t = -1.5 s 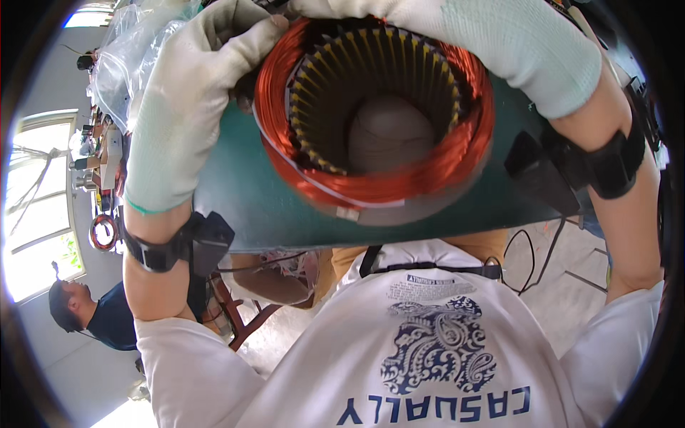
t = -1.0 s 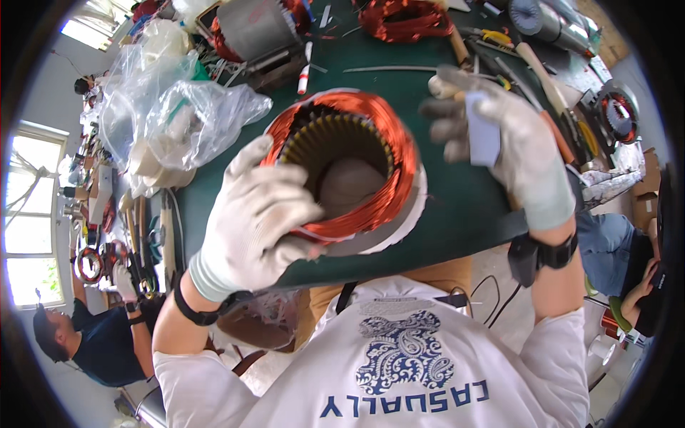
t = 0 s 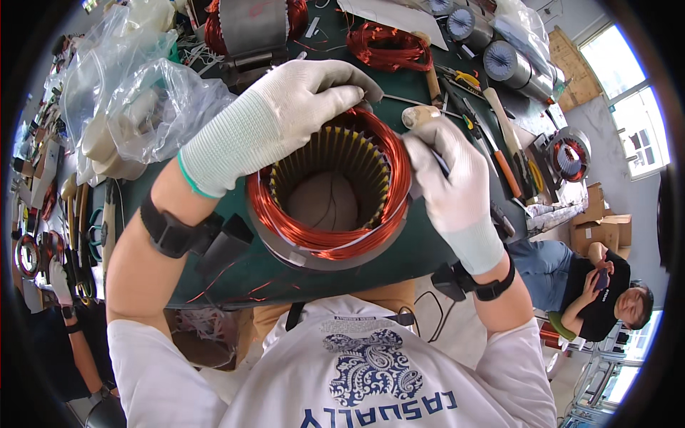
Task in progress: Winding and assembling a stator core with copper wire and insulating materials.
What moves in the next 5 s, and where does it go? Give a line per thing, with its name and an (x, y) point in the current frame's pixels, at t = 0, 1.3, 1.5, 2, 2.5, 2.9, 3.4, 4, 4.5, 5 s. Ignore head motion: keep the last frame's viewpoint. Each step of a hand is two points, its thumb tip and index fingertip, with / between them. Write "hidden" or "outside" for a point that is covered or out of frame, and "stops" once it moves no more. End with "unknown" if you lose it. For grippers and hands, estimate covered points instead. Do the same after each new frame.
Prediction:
stator core with copper windings: (330, 184) (338, 189) (340, 185) (341, 187) (334, 188) (332, 189) (345, 194) (328, 189) stops
white insulation paper piece: (420, 163) (400, 110) (404, 104) hidden hidden hidden hidden hidden hidden hidden
small clear plastic bag of paper pieces: (177, 107) (177, 107) (177, 107) (177, 107) (177, 107) (177, 107) (177, 107) (177, 107) (207, 141) (174, 122)
blade tool with black, yellow and green taped handle: (468, 123) (468, 123) (468, 123) (468, 123) (476, 117) (465, 144) stops
flat file with orange handle: (496, 153) (496, 153) (496, 153) (496, 153) (493, 142) (492, 135) (500, 154) stops
left hand: (356, 91)/(365, 96) (387, 111)/(360, 105) (394, 108)/(375, 104) (331, 121)/(334, 100) (336, 113)/(346, 105) (347, 124)/(355, 117) (355, 124)/(359, 115) (153, 110)/(166, 92) (259, 186)/(261, 154) (192, 181)/(184, 149)
right hand: (409, 150)/(409, 155) (412, 139)/(408, 133) (417, 132)/(406, 118) (502, 169)/(497, 170) (475, 125)/(478, 124) (491, 150)/(491, 139) (538, 206)/(536, 200) (447, 215)/(443, 188) (423, 234)/(417, 226) (427, 237)/(425, 230)

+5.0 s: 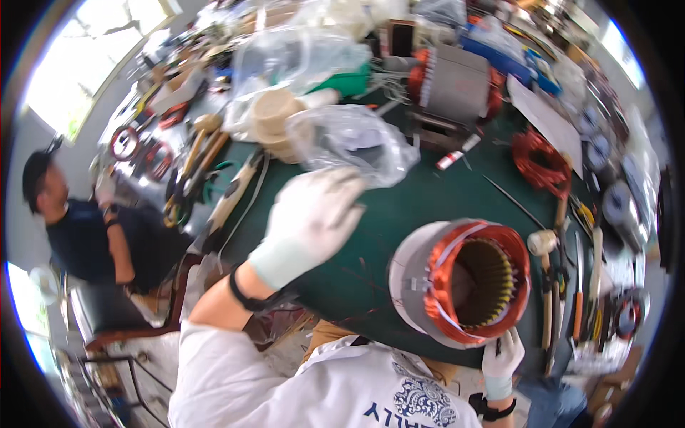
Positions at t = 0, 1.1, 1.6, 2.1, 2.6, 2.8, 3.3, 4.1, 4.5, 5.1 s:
blade tool with black, yellow and green taped handle: (563, 257) (563, 257) (563, 257) (563, 257) (563, 257) (557, 272) (626, 259) (613, 285) (575, 272) (602, 256)
flat pale stick with black tape: (597, 267) (591, 270) (576, 281) (574, 264) (580, 275) stops
flat file with orange handle: (579, 291) (579, 291) (579, 291) (579, 291) (567, 299) stops
left hand: (352, 210)/(358, 182) (445, 325)/(479, 297) (453, 319)/(479, 292) (444, 321)/(465, 299) (431, 325)/(459, 311) (439, 331)/(470, 317) (482, 205)/(490, 193) (494, 221)/(502, 215) (502, 233)/(520, 231) unknown
right hand: (494, 335)/(495, 329) (583, 283)/(591, 280) (605, 302)/(606, 301) (567, 266)/(567, 263) (560, 295)/(564, 292) (555, 284)/(561, 282) (646, 254)/(629, 231) (626, 299)/(611, 276) (558, 295)/(558, 280) (615, 238)/(572, 274)

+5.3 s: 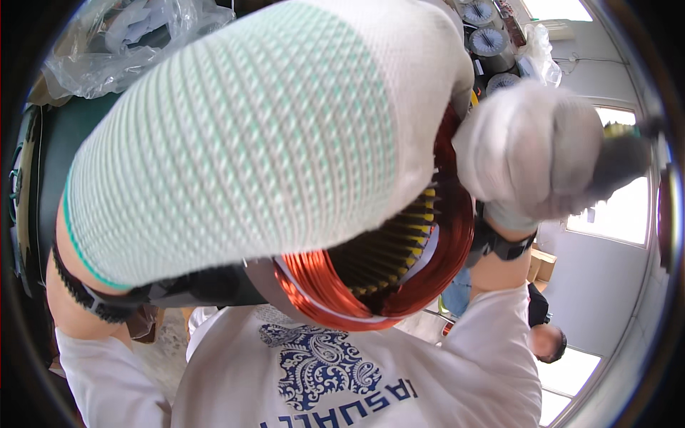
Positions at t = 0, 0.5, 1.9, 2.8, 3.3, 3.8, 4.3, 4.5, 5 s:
stator core with copper windings: hidden hidden (370, 223) (401, 221) (374, 211) (344, 199) (382, 199) (389, 192) (363, 178)
white insulation paper piece: hidden hidden hidden outside (227, 53) (201, 39) (255, 338) (413, 306) (411, 292)
blade tool with black, yellow and green taped handle: (605, 155) (627, 245) (591, 122) (499, 111) (471, 111) (471, 111) (471, 111) (471, 111) hidden
mallet with cream head and wooden handle: (437, 165) (437, 165) (437, 165) (437, 165) (437, 165) (437, 165) (437, 165) (449, 137) hidden
right hand: (649, 172)/(567, 193) (649, 280)/(604, 244) (632, 109)/(601, 143) (613, 126)/(563, 23) (410, 87)/(385, 59) (321, 75)/(297, 49) (440, 144)/(445, 137) (440, 140)/(447, 129) (615, 98)/outside

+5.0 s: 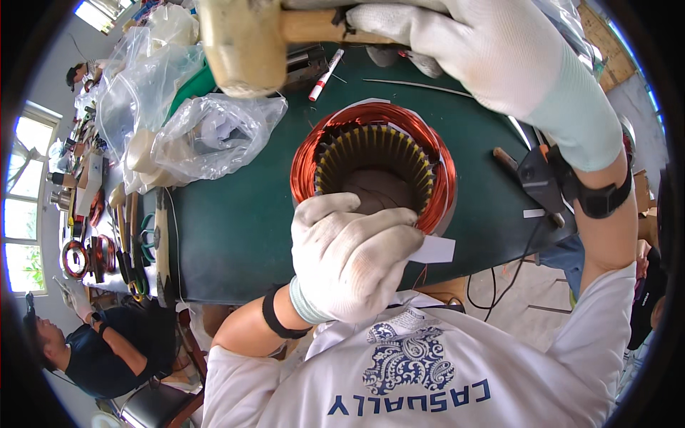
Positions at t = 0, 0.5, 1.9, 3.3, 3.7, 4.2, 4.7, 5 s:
stator core with copper windings: (374, 174) (373, 181) (369, 183) (374, 199) (378, 188) (384, 192) (377, 189) (394, 193)
white insulation paper piece: (432, 249) (255, 192) (320, 102) hidden hidden hidden hidden hidden
mallet with cream head and wooden handle: (337, 27) (436, 74) hidden hidden hidden (479, 171) stops
left hand: (399, 248)/(402, 236) (232, 204)/(225, 177) (294, 109)/(289, 107) (325, 115)/(303, 115) (338, 118)/(325, 108) (357, 125)/(387, 103) (309, 96)/(333, 59) (425, 170)/(451, 104)
right hand: (367, 30)/(320, 22) (452, 62)/(417, 39) (370, 109)/(365, 96) (380, 129)/(338, 114) (409, 66)/(384, 77) (427, 111)/(414, 105) (475, 100)/(450, 74) (483, 201)/(471, 192)

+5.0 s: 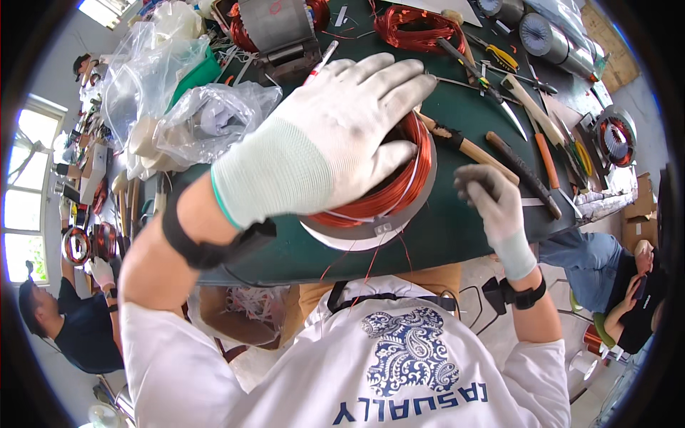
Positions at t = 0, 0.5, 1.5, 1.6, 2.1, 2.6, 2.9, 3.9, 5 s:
stator core with copper windings: (369, 166) (352, 164) (356, 161) (350, 164) (356, 169) (354, 172) (361, 174) (359, 165) (359, 165)
blade tool with black, yellow and green taped handle: (482, 80) (482, 80) (483, 79) (496, 47) outside outside outside (514, 79) (514, 79)
left hand: (400, 144)/(422, 81) (319, 100)/(325, 88) (339, 95)/(352, 86) (335, 99)/(352, 89) (373, 90)/(392, 63) (372, 93)/(393, 83) (377, 101)/(394, 83) (365, 96)/(387, 41) (232, 38)/(232, 39)
right hand: (472, 186)/(459, 176) (470, 175)/(455, 163) (487, 94)/(494, 89) (491, 57)/(491, 62) (453, 45)/(409, 36) (360, 63)/(344, 59) (368, 57)/(356, 71) (506, 152)/(511, 121) (476, 217)/(480, 193)

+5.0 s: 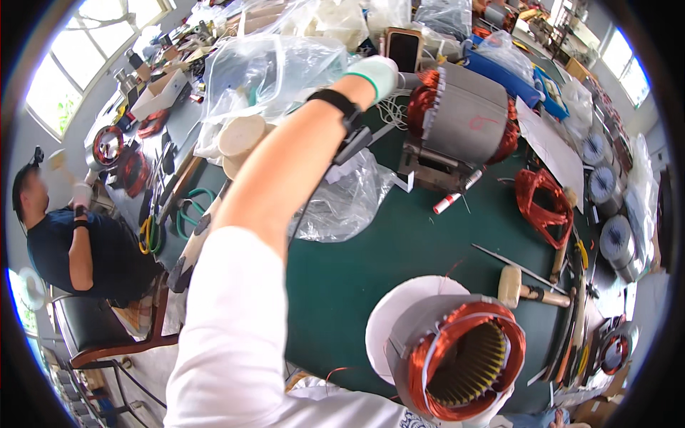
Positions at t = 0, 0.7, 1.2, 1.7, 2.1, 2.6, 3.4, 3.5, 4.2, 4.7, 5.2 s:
white binding string: (392, 111) (400, 117) (386, 126) (383, 121) (383, 113) (404, 112) (391, 115) (419, 128) (282, 191) (142, 259) (104, 338)
left hand: (386, 80)/(383, 80) (385, 139)/(387, 133) (373, 119)/(372, 115) (369, 126)/(364, 123) (382, 75)/(375, 85) (406, 40)/(412, 36) (382, 58)/(388, 9) (457, 114)/(459, 95) (127, 181)/(160, 173) (59, 332)/(58, 300) (50, 347)/(52, 309)
right hand: (486, 384)/(499, 364) (481, 384)/(499, 360) (476, 387)/(492, 372) (480, 386)/(487, 371) (482, 386)/(488, 374) (576, 354)/(571, 332) (470, 65)/(453, 68) (477, 37)/(452, 42) unknown

